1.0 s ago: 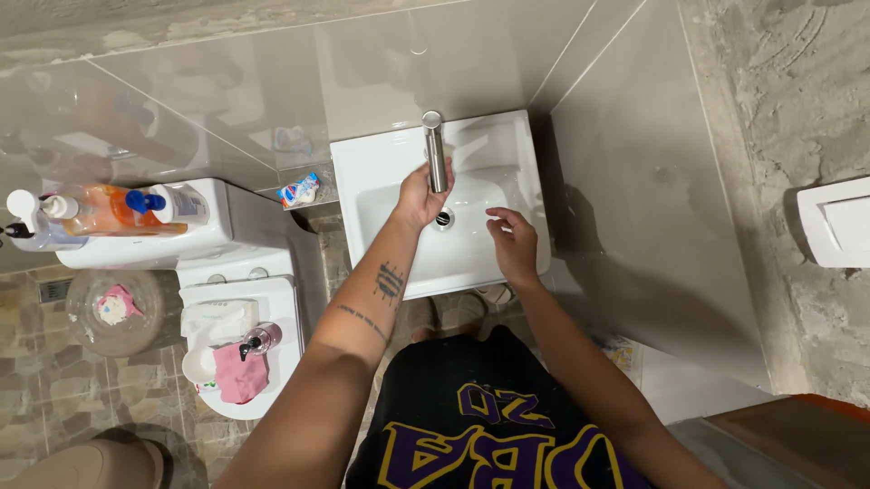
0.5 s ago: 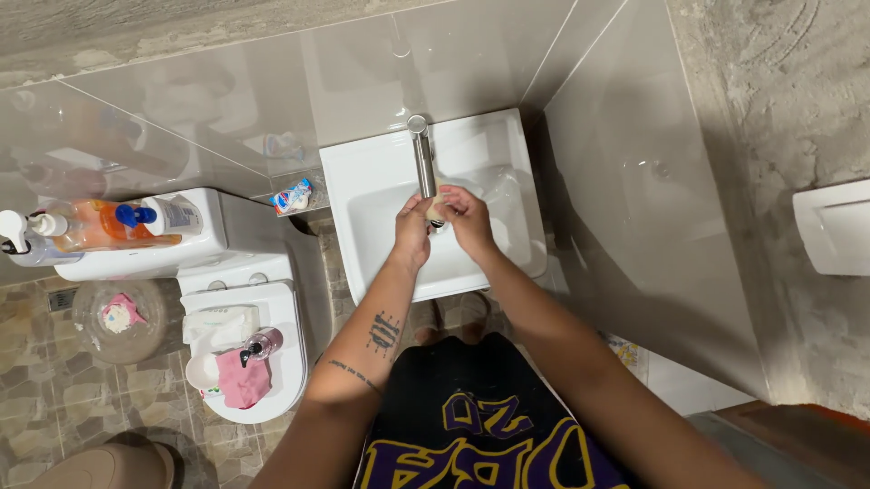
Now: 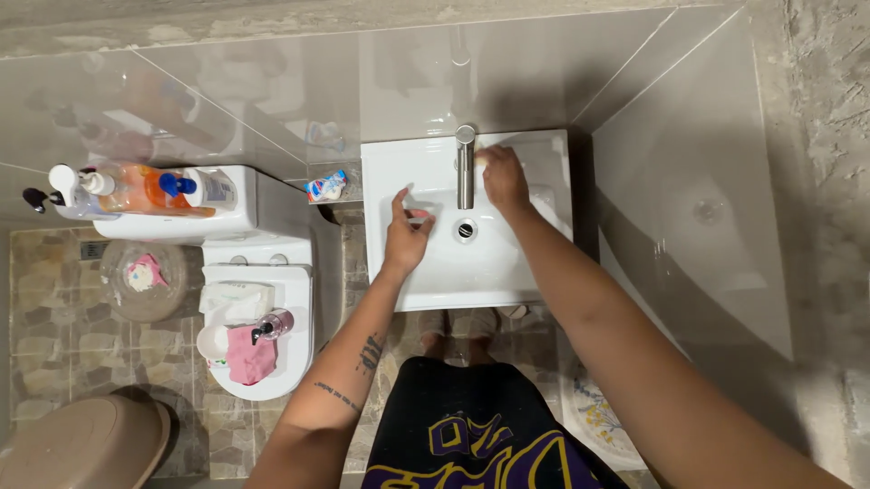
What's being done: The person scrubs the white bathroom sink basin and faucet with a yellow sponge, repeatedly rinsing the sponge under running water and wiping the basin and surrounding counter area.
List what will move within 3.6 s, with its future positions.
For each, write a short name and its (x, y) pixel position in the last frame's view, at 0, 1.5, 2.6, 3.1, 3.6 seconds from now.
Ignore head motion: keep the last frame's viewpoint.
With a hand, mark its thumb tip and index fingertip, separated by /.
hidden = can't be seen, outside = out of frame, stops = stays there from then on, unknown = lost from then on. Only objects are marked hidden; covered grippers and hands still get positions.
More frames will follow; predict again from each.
yellow sponge: (480, 160) hidden hidden (451, 202) hidden
left hand: (431, 219)/(406, 189) (432, 173)/(434, 178) (445, 201)/(466, 207) (442, 197)/(456, 205) (430, 195)/(428, 185)
right hand: (490, 166)/(481, 153) (447, 191)/(445, 204) (465, 194)/(450, 194) (455, 207)/(460, 200) (441, 190)/(443, 201)

